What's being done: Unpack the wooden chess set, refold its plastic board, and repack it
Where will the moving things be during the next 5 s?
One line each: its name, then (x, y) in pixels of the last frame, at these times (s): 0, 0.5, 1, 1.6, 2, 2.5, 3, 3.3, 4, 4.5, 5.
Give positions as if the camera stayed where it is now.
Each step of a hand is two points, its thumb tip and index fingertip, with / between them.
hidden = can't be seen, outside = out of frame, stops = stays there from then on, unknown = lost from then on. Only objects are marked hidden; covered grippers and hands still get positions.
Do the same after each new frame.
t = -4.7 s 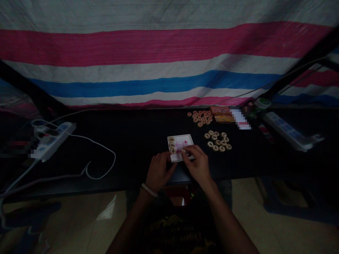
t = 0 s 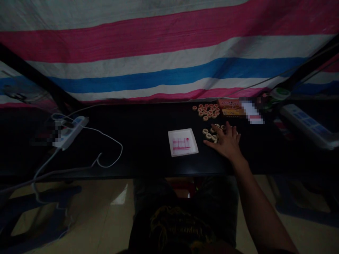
translucent plastic chess board sheet with red grid: (182, 143) (182, 143) (182, 143) (180, 144) (184, 142) (190, 195) (191, 209) (193, 203) (203, 207) (181, 194) (173, 185)
bunch of round wooden chess pieces with black characters: (215, 133) (219, 129) (224, 132) (230, 138) stops
right hand: (206, 141)/(214, 125) (205, 131)/(208, 124) (213, 136)/(214, 128) (186, 150)/(181, 149) (190, 146)/(189, 148) (203, 191)/(200, 195) (206, 189)/(203, 181) (201, 191)/(204, 185) (220, 195)/(215, 187) (216, 209)/(205, 204) (182, 197)/(181, 193)

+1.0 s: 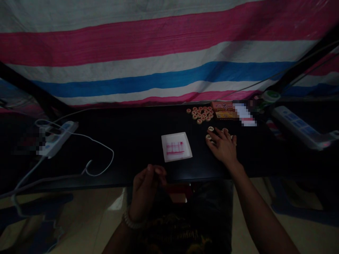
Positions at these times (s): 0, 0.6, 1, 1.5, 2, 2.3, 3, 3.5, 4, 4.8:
translucent plastic chess board sheet with red grid: (175, 147) (173, 149) (175, 148) (181, 206) (181, 223) (185, 214) (195, 218) (173, 204) (163, 196) (176, 191)
bunch of round wooden chess pieces with black characters: (218, 135) (223, 142) stops
left hand: (155, 166)/(161, 175) (163, 174)/(161, 184) (153, 176)/(161, 190) (177, 199)/(170, 181) (161, 201)/(158, 205) (166, 199)/(165, 199) (165, 196)/(158, 196) (146, 185)/(146, 179) (169, 207)/(155, 187) (134, 197)/(126, 159)
right hand: (207, 139)/(208, 131) (179, 154)/(175, 154) (182, 151)/(182, 154) (195, 201)/(192, 205) (198, 198)/(196, 188) (194, 199)/(197, 192) (214, 202)/(209, 194) (211, 217)/(199, 212) (174, 208)/(173, 203) (213, 163)/(213, 161)

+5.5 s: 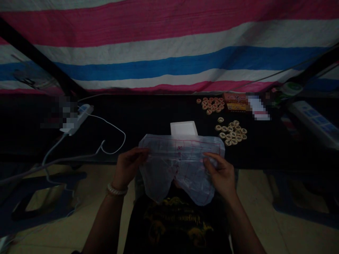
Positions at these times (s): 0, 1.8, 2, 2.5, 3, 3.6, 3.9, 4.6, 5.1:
translucent plastic chess board sheet with red grid: (180, 164) (180, 156) (191, 163) (216, 186) (199, 183) (176, 176) (175, 172) (180, 171) (182, 166)
left hand: (148, 154)/(147, 152) (210, 246)/(238, 201) outside/(234, 198) (183, 183)/(181, 173) (166, 180)/(163, 160) (154, 173)/(151, 151) (153, 170)/(153, 155) (149, 182)/(152, 154) (150, 171)/(150, 166)

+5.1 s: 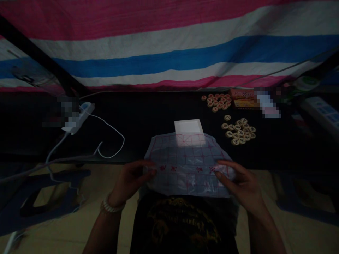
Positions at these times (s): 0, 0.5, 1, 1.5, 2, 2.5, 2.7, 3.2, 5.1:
translucent plastic chess board sheet with red grid: (188, 166) (193, 166) (191, 171) (193, 176) (194, 173) (190, 170) (190, 170) (187, 169) (215, 207)
left hand: (155, 172)/(154, 166) (149, 178)/(148, 171) unknown
right hand: (217, 173)/(217, 164) (238, 178)/(241, 170) (243, 180)/(244, 173) (247, 185)/(253, 181) (245, 189)/(252, 171) (244, 183)/(248, 176) (243, 183)/(246, 176) (243, 176)/(244, 177) outside

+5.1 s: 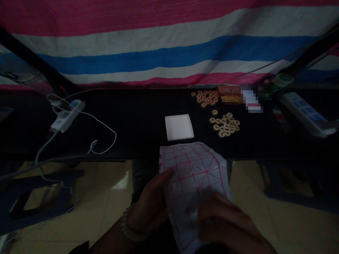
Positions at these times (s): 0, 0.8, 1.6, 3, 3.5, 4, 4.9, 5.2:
translucent plastic chess board sheet with red grid: (193, 187) (179, 180) (176, 180) (175, 191) (181, 192) (179, 196) (178, 176) (178, 172)
left hand: (175, 169)/(195, 172) (156, 169)/(160, 157) (170, 183)/(171, 178) (168, 176)/(166, 171) (159, 188)/(160, 182) (147, 160)/(157, 151) (170, 181)/(173, 167) (167, 182)/(171, 169)
right hand: (199, 251)/(198, 241) (196, 184)/(198, 172) (188, 182)/(187, 174) (187, 192)/(182, 194) (203, 198)/(189, 184) (198, 201)/(189, 202) (208, 177)/(204, 153) (188, 178)/(189, 166)

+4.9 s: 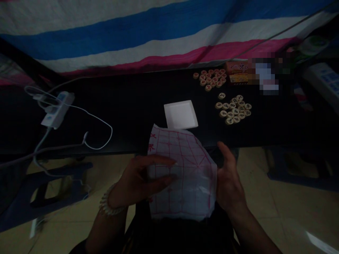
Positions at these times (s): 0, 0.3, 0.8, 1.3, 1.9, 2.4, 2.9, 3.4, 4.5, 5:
translucent plastic chess board sheet with red grid: (181, 174) (181, 168) (182, 168) (183, 158) (179, 150) (186, 185) (191, 177) (188, 173) (185, 167) (183, 193)
left hand: (172, 179)/(175, 164) (169, 180)/(172, 166) (165, 173)/(167, 168) (159, 169)/(159, 164) (158, 170)/(157, 170) (152, 173)/(148, 179) (177, 174)/(180, 172) (172, 166)/(176, 162) (167, 166)/(171, 163) (176, 183)/(186, 175)
right hand: (217, 175)/(211, 145) (193, 175)/(193, 162) (199, 172)/(199, 170) (201, 170)/(201, 167) (205, 165)/(202, 163) (210, 165)/(213, 169) (210, 148)/(209, 152) (196, 173)/(194, 168) (202, 163)/(196, 164) (201, 168)/(195, 176)

